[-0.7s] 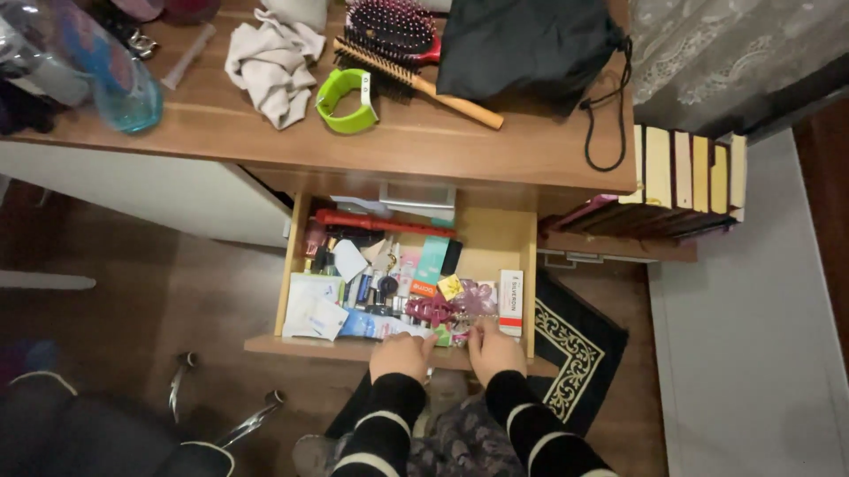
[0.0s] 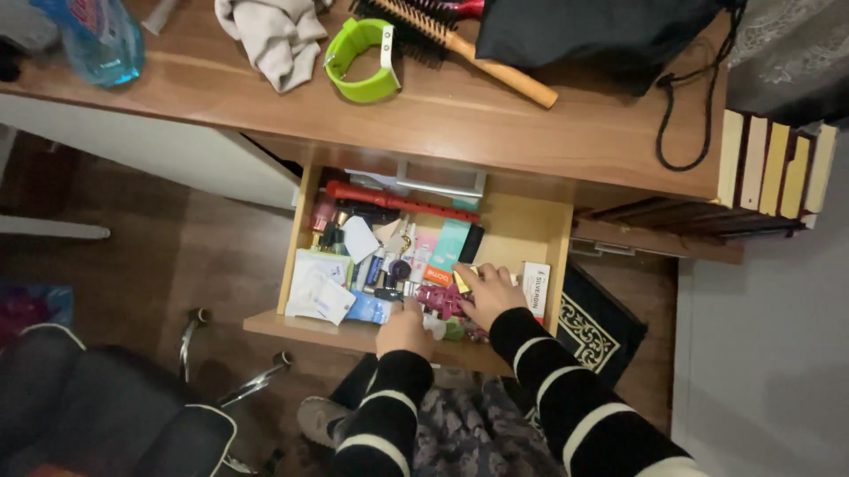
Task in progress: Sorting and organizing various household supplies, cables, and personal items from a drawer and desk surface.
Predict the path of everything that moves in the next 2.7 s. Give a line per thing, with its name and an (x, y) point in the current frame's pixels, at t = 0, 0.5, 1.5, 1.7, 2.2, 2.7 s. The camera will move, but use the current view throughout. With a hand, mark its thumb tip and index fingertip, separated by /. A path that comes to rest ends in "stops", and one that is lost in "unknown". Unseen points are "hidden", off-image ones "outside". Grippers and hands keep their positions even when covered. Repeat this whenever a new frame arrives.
magenta hair claw clip: (438, 299) (456, 303) (203, 370) (99, 466) outside outside
small yellow box: (463, 280) (464, 280) (181, 346) (69, 444) outside outside
translucent purple floral item: hidden hidden (201, 353) (167, 396) outside outside
left hand: (428, 333)/(413, 314) (439, 302)/(444, 290) (207, 390)/(189, 349) outside/(81, 447) outside outside
right hand: (461, 304)/(457, 268) (464, 302)/(460, 267) (196, 372)/(173, 326) (83, 470)/(59, 428) outside outside

